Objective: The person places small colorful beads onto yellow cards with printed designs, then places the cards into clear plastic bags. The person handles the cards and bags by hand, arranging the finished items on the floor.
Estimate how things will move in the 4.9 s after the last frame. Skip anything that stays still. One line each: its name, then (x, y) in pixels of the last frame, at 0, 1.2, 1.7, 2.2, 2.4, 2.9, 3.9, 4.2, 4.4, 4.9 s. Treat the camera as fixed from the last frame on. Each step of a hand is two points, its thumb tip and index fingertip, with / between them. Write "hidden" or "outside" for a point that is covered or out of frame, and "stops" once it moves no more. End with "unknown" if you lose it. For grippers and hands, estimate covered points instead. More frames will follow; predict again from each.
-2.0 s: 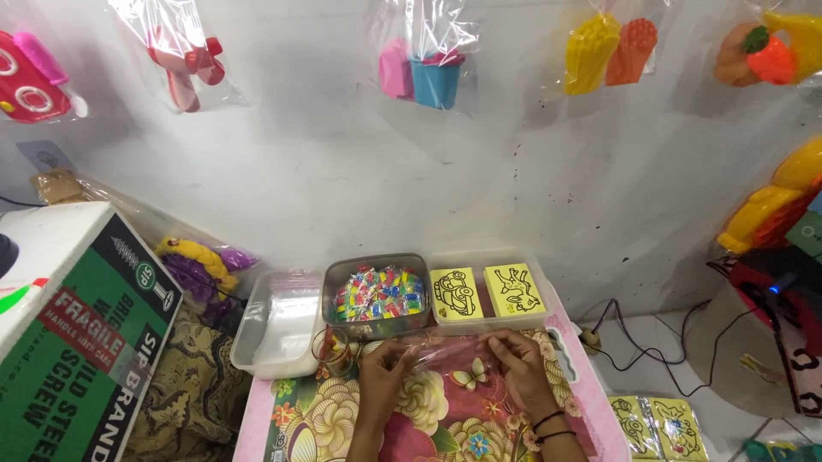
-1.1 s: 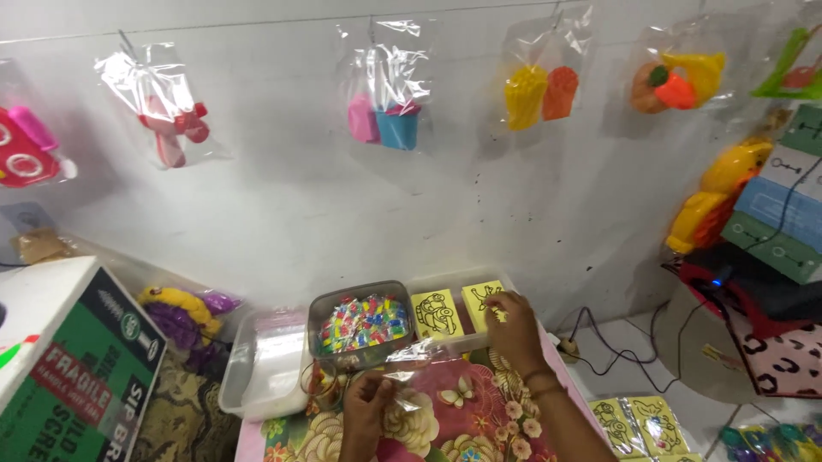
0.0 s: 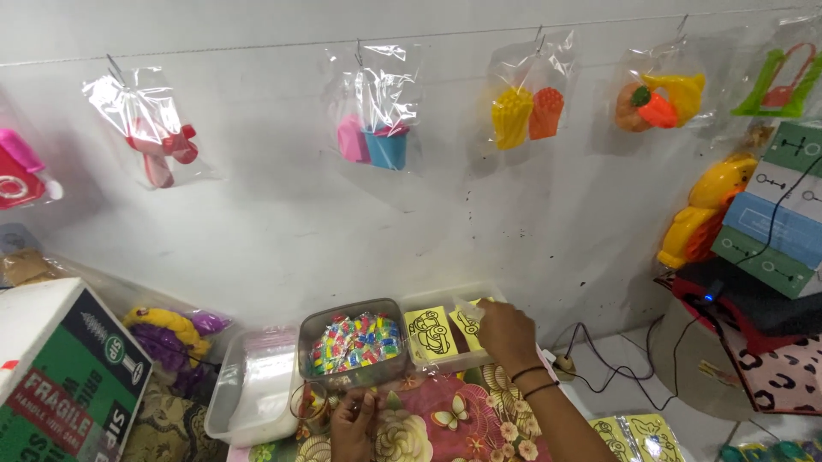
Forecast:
clear plastic bag: (405, 381) (407, 397) (413, 393) (412, 392) (412, 392) (415, 393) (420, 391) stops
yellow card with goat drawing: (471, 322) (454, 378) (478, 353) (472, 362) (471, 365) (463, 370) (444, 370) (434, 379) (432, 379) (424, 385)
left hand: (369, 396)/(375, 398) (376, 396)/(379, 397) (382, 397)/(385, 398) (380, 396)/(384, 396) (381, 396)/(385, 397) (387, 397)/(391, 396) (394, 402)/(401, 398) (393, 403)/(401, 395) (404, 409)/(402, 400) (403, 414)/(397, 394)
right hand: (490, 325)/(481, 313) (481, 375)/(484, 358) (504, 371)/(512, 361) (499, 373)/(505, 362) (498, 373)/(504, 362) (491, 374)/(496, 363) (463, 376)/(472, 361) (461, 378)/(463, 364) (463, 375)/(460, 362) (452, 386)/(452, 369)

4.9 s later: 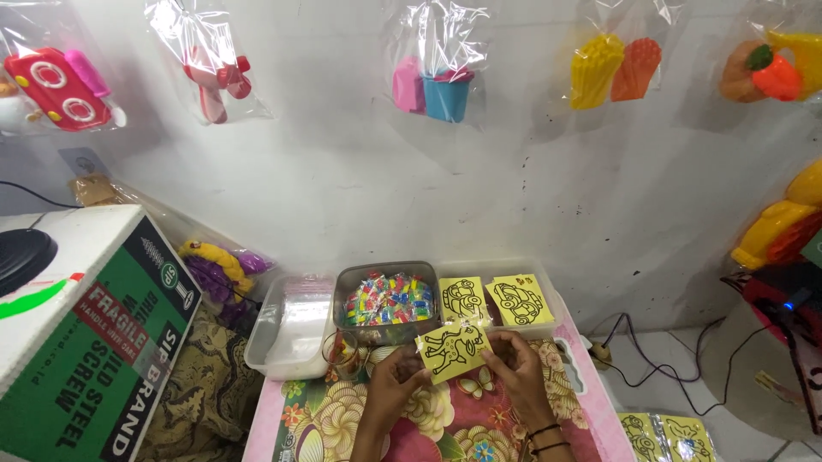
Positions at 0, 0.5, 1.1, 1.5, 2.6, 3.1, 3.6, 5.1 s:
yellow card with goat drawing: (453, 350) (454, 358) (448, 357) (443, 353) (432, 358) (440, 366) (452, 365) (450, 363)
left hand: (429, 374)/(426, 354) (432, 382)/(430, 358) (430, 378)/(428, 366) (427, 377)/(424, 357) (426, 373)/(422, 356) (432, 379)/(430, 364) (435, 374)/(440, 368) (428, 370)/(431, 384)
right hand: (482, 356)/(484, 339) (479, 362)/(483, 365) (480, 358)/(476, 352) (478, 361)/(476, 350) (482, 358)/(478, 355) (478, 365)/(474, 364) (481, 362)/(485, 368) (478, 359)/(479, 364)

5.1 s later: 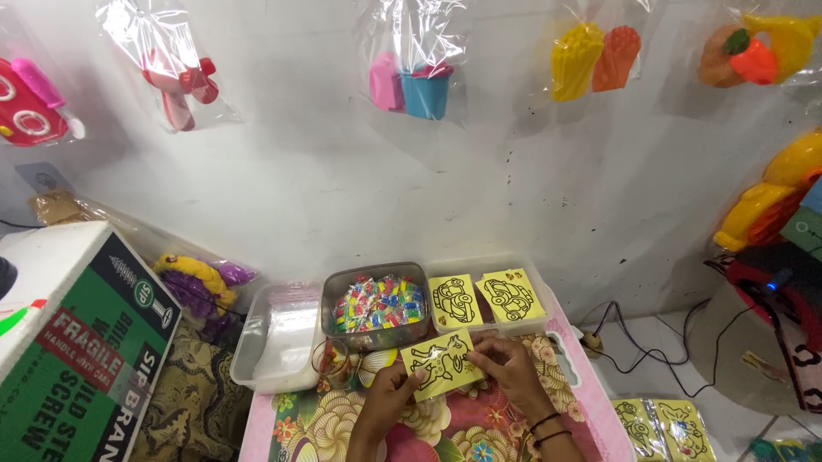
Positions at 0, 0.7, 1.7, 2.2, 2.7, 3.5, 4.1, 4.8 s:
yellow card with goat drawing: (442, 363) (430, 356) stops
left hand: (420, 371)/(423, 385) (411, 361)/(419, 355) stops
right hand: (470, 358)/(471, 362) (488, 345)/(477, 343) (485, 347)/(469, 345) (490, 349)/(473, 339) (491, 340)/(474, 328) (484, 350)/(481, 342) (480, 356)/(465, 339) (478, 357)/(470, 329)

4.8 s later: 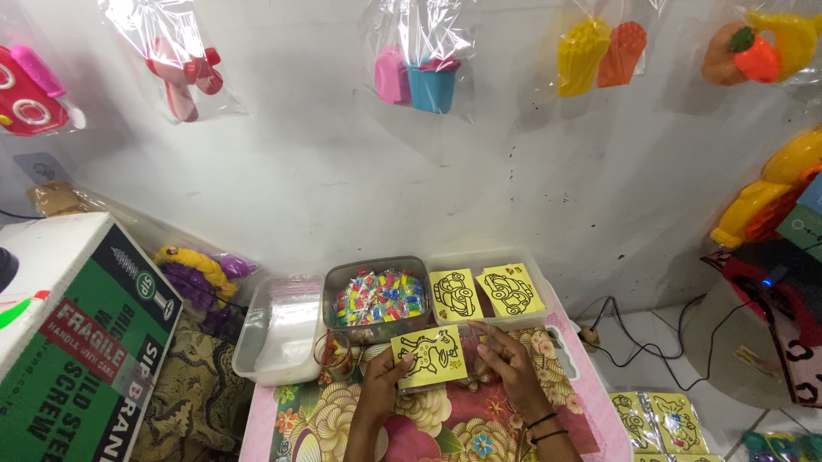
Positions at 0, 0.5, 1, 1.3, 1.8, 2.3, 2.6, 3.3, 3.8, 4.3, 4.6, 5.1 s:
clear plastic bag: (448, 353) (447, 353) (447, 354) (448, 354) (446, 351) (446, 348) (444, 352) (425, 368) (441, 361) (447, 358) stops
small packet of colorful beads: hidden hidden hidden hidden hidden hidden hidden (368, 309) (378, 304) (523, 333) (491, 354) (450, 351)
right hand: (481, 351)/(472, 323) (479, 351)/(471, 322) (477, 352)/(465, 342) (475, 354)/(463, 343) (480, 348)/(473, 322) (506, 340)/(511, 317) (477, 321)/(476, 310) (360, 322)/(396, 336) (382, 315)/(388, 315) (533, 342)/(533, 319) (502, 361)/(503, 330) (466, 352)/(471, 323)

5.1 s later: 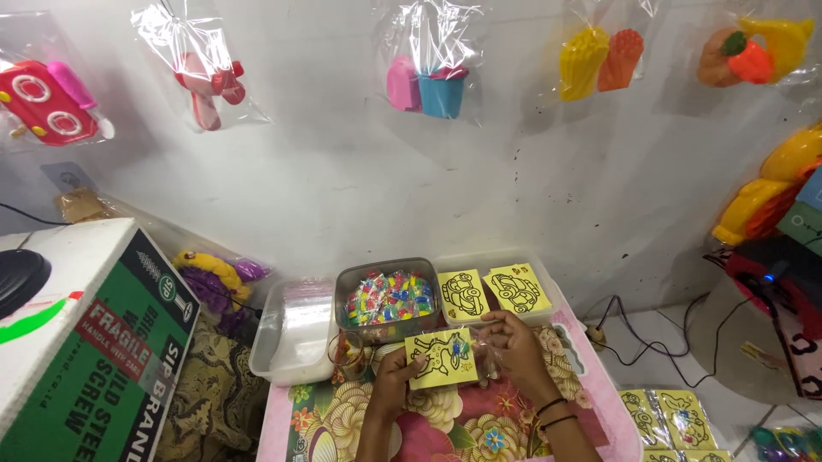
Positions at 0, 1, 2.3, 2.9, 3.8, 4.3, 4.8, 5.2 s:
clear plastic bag: (460, 355) (466, 376) (471, 375) stops
yellow card with goat drawing: (441, 358) (451, 379) (454, 377) stops
small packet of colorful beads: (462, 348) (447, 363) (444, 361) stops
left hand: (422, 359)/(431, 353) (439, 372)/(431, 378) (438, 370)/(438, 370) stops
right hand: (478, 349)/(482, 320) (462, 364)/(469, 363) (467, 366)/(463, 359) (469, 364)/(467, 359) (463, 364)/(467, 363) stops

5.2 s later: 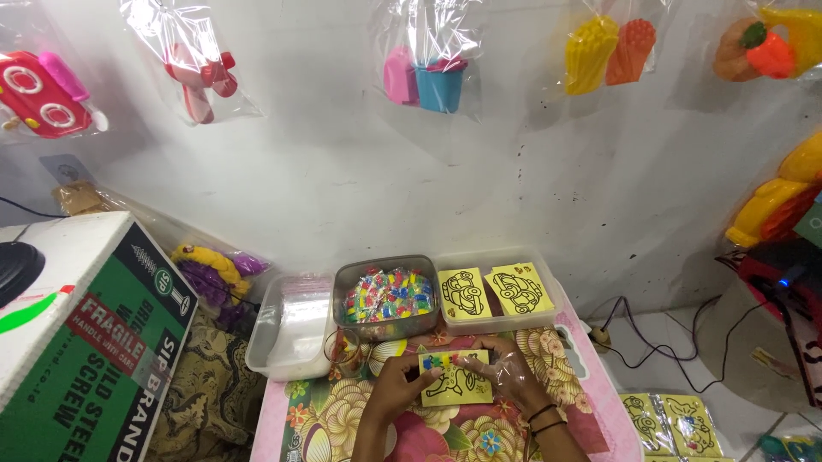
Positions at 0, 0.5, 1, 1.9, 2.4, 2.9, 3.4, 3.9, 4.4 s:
clear plastic bag: (473, 376) (463, 371) (463, 358) (477, 344) (473, 352) (472, 353) (474, 350) (454, 361) (459, 357)
yellow card with goat drawing: (456, 377) (450, 373) (445, 362) (438, 367) (456, 360) (453, 361) (439, 370) (438, 365) (436, 362)
small packet of colorful beads: (438, 361) (433, 358) (425, 350) hidden hidden hidden hidden (421, 351) (417, 351)
thin wooden stick: hidden hidden hidden hidden hidden (334, 353) (350, 360) (490, 332) (491, 343)
left hand: (437, 373)/(436, 375) (428, 362)/(429, 373) (420, 356)/(428, 358) (410, 371)/(413, 370) (416, 371)/(413, 365) (417, 367)/(413, 357) (415, 365)/(417, 353) (415, 358)/(423, 361) (413, 357)/(421, 364)
right hand: (459, 365)/(470, 363) (470, 353)/(472, 357) (514, 329)/(502, 336) (374, 362)/(357, 351) (366, 364)/(360, 363) (354, 368)/(353, 367) (350, 353)/(347, 354) (498, 325)/(497, 321) (507, 349)/(506, 346)

